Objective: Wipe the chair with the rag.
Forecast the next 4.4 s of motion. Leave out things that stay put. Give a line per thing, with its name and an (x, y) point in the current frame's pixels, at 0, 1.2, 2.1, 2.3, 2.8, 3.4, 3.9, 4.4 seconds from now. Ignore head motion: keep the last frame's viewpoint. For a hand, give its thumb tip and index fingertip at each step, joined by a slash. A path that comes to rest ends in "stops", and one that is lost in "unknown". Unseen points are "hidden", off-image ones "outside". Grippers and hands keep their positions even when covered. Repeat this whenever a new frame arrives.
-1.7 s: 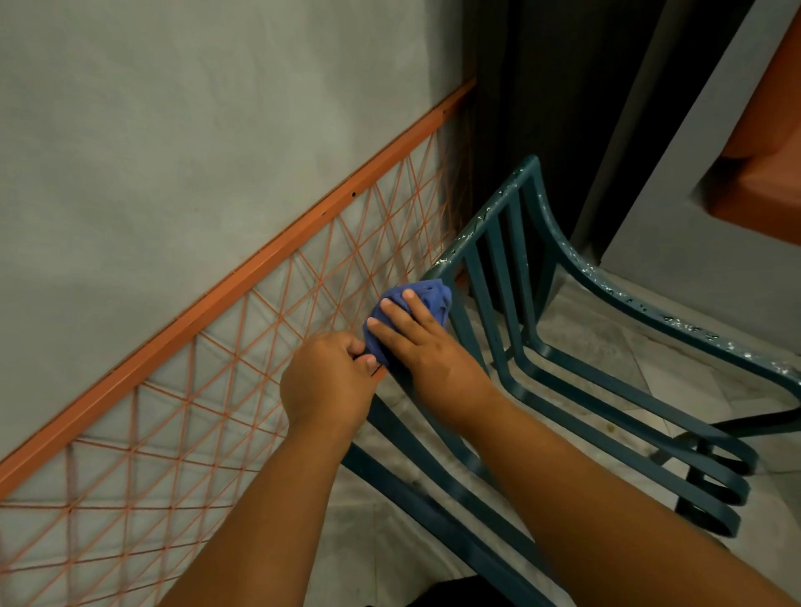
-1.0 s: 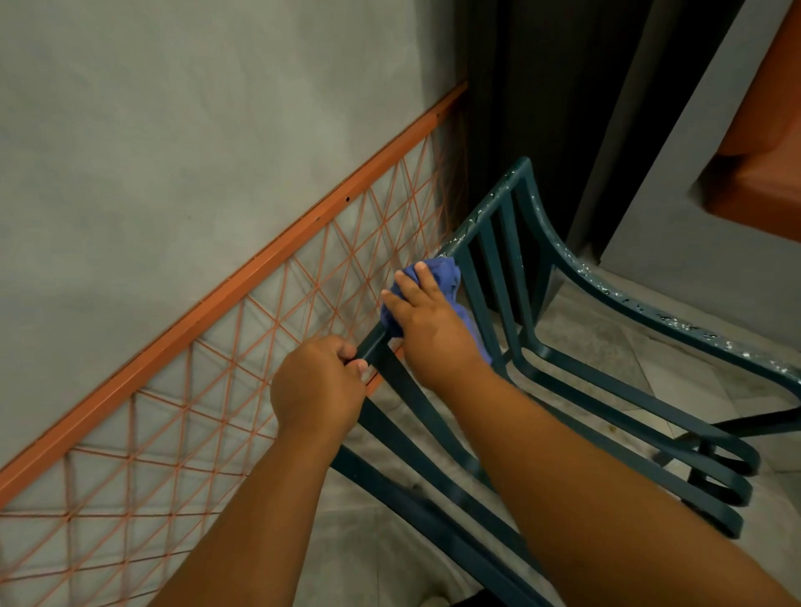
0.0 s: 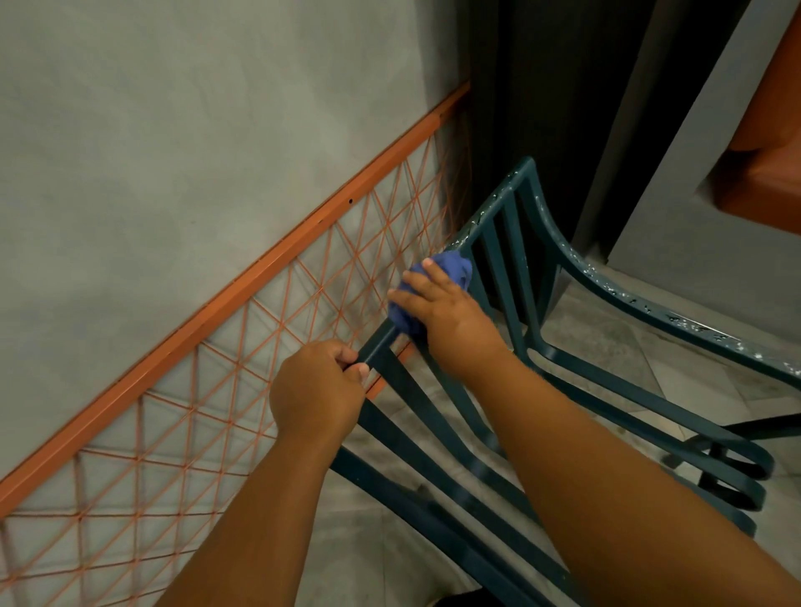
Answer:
blue rag: (432, 283) (419, 302) (461, 293) (429, 277) (444, 257) (467, 224) (469, 218) (477, 213)
left hand: (362, 357)/(358, 354) (364, 357)/(358, 354) (361, 358)/(359, 362) (365, 354)/(358, 360) (414, 284)/(402, 266) (425, 286)/(400, 254) (423, 283)/(422, 278) (422, 284)/(418, 278)
right hand: (427, 326)/(390, 284) (415, 345)/(376, 302) (477, 259)/(480, 230) (393, 312)/(398, 271) (432, 296)/(420, 265) (456, 261)/(448, 219) (457, 243)/(456, 231) (434, 235)/(439, 235)

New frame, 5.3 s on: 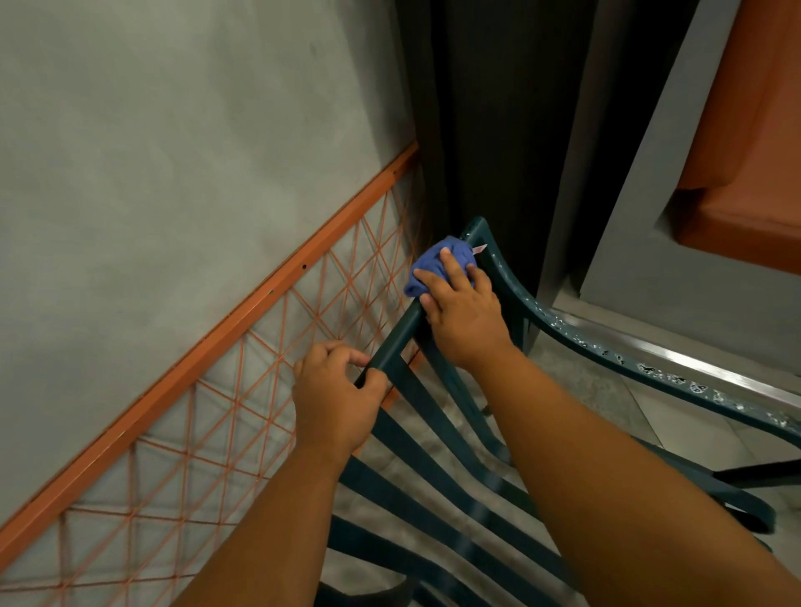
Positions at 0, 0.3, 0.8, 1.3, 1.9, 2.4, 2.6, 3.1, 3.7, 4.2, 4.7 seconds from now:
blue rag: (439, 263) (424, 286) (427, 286) (433, 273) (447, 248) (453, 245) (464, 233) (475, 225) (465, 228) (471, 231) (476, 232)
left hand: (373, 365)/(368, 360) (375, 367)/(368, 362) (393, 332)/(385, 324) (395, 330)/(395, 320) (394, 329)/(396, 320) (395, 329)/(396, 320) (395, 331)/(396, 323) (395, 330)/(396, 321) (432, 295)/(420, 301) (436, 288)/(429, 295) (435, 289)/(428, 295)
right hand: (424, 293)/(420, 267) (413, 320)/(405, 297) (414, 316)/(404, 287) (424, 300)/(415, 278) (436, 262)/(430, 251) (437, 255)/(431, 247) (439, 259)/(435, 248) (445, 249)/(446, 230) (442, 240)/(440, 236) (480, 231)/(475, 207) (487, 212)/(475, 209)

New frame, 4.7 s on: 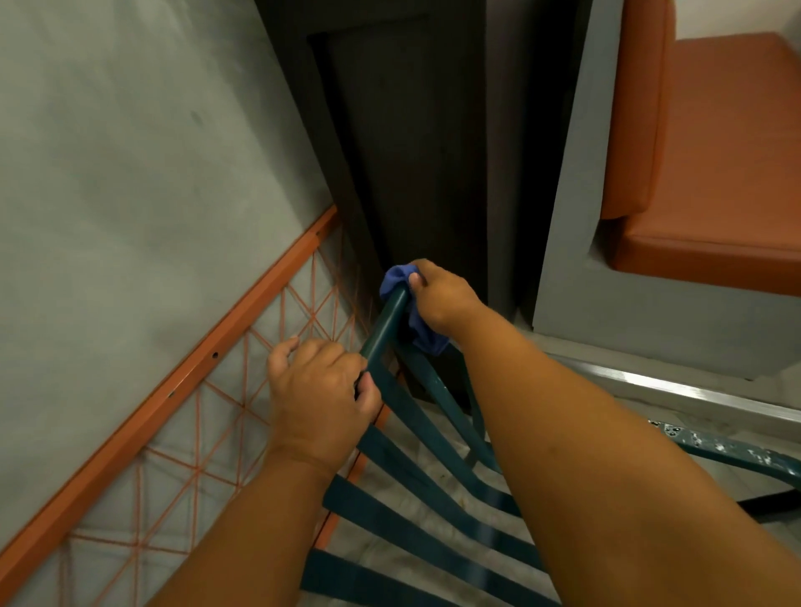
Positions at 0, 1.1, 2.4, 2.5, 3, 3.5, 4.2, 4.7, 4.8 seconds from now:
blue rag: (407, 293) (425, 306) (435, 313) (431, 303) (415, 303) (441, 326) (471, 352) (488, 361) (484, 360)
right hand: (414, 270)/(402, 268) (431, 302)/(436, 278) (435, 341)/(444, 292) (423, 334)/(431, 288) (418, 310)/(422, 271) (447, 346)/(450, 309) (476, 390)/(477, 332) (485, 401)/(484, 336) (480, 399)/(482, 336)

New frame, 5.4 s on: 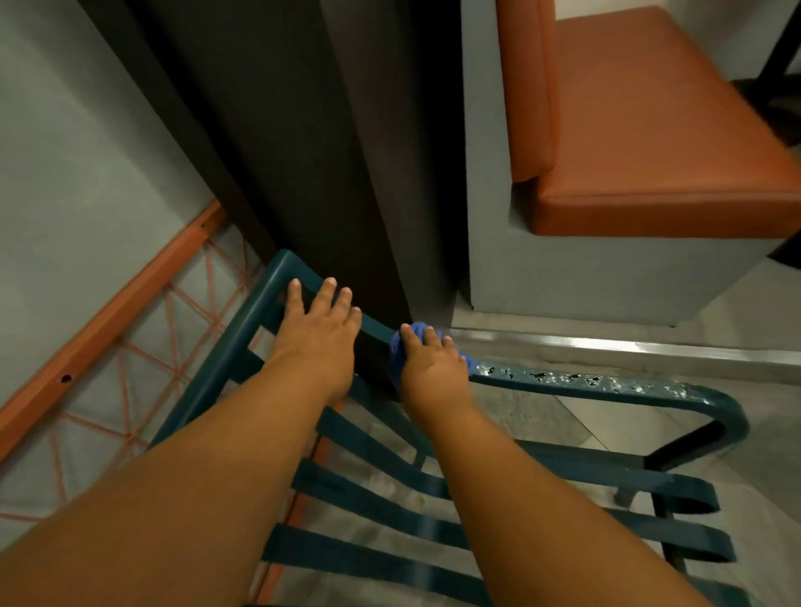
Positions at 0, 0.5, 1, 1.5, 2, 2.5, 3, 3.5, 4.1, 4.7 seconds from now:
blue rag: (414, 345) (443, 356) (439, 371) (476, 372) (510, 371) (491, 369) (503, 380) (536, 383) (530, 372) (527, 383)
left hand: (346, 356)/(358, 295) (351, 359)/(368, 301) (353, 368)/(371, 305) (354, 367)/(375, 307) (355, 378)/(373, 309) (405, 407)/(434, 347) (411, 412)/(437, 347) (410, 414)/(440, 347) stops
right hand: (410, 376)/(406, 313) (441, 394)/(422, 332) (454, 404)/(435, 339) (488, 405)/(470, 349) (513, 410)/(500, 349) (487, 406)/(474, 349) (518, 421)/(492, 361) (546, 418)/(521, 366) (526, 416)/(508, 351) (545, 417)/(518, 352)

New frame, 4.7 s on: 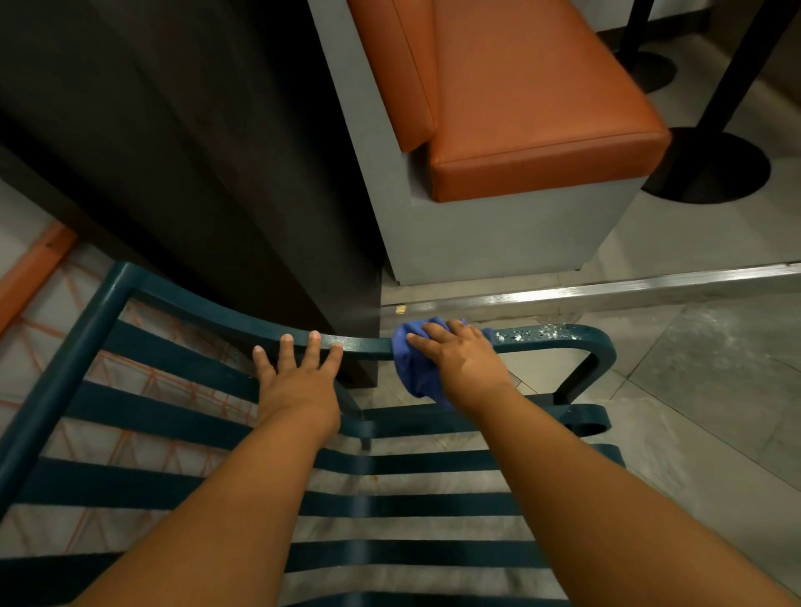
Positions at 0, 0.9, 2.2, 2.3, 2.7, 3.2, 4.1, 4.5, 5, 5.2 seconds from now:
blue rag: (422, 352) (457, 350) (484, 339) (490, 345) (497, 341) (489, 343) (526, 334) (520, 339) (551, 341) (556, 340)
left hand: (310, 407)/(336, 332) (344, 401)/(359, 329) (421, 390)/(445, 334) (420, 391)/(445, 336) (422, 396)/(446, 336) (419, 396)/(446, 335) (422, 394)/(446, 336) (459, 387)/(484, 327) (450, 386)/(485, 326) (450, 385)/(485, 324)
right hand: (442, 380)/(410, 323) (472, 380)/(441, 318) (502, 371)/(480, 313) (517, 374)/(490, 319) (522, 372)/(495, 317) (511, 371)/(487, 316) (535, 369)/(523, 304) (537, 367)/(516, 309) (560, 352)/(550, 309) (561, 362)/(557, 306)

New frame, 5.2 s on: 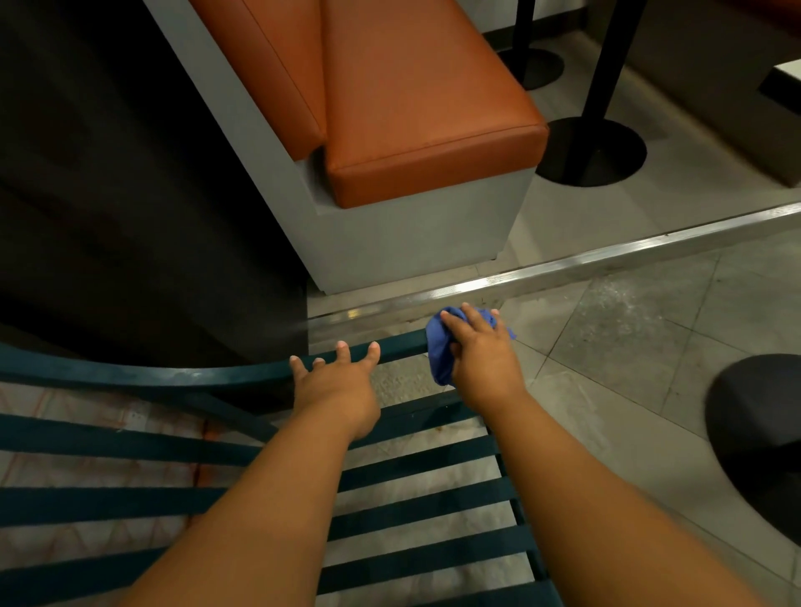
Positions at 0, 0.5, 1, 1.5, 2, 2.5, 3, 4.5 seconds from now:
blue rag: (448, 339) (466, 348) (460, 351) (454, 335) (472, 347) (453, 333) (447, 334) (490, 387)
left hand: (344, 402)/(376, 334) (349, 403)/(376, 334) (353, 404)/(376, 333) (353, 408)/(376, 332) (354, 410)/(375, 333) (352, 401)/(376, 335) (405, 381)/(413, 318) (414, 385)/(420, 314)
right hand: (455, 360)/(445, 306) (469, 331)/(450, 311) (474, 320)/(457, 302) (462, 325)/(452, 306) (492, 328)/(491, 306) (460, 355)/(461, 305) (451, 333)/(444, 313) (482, 396)/(499, 374)

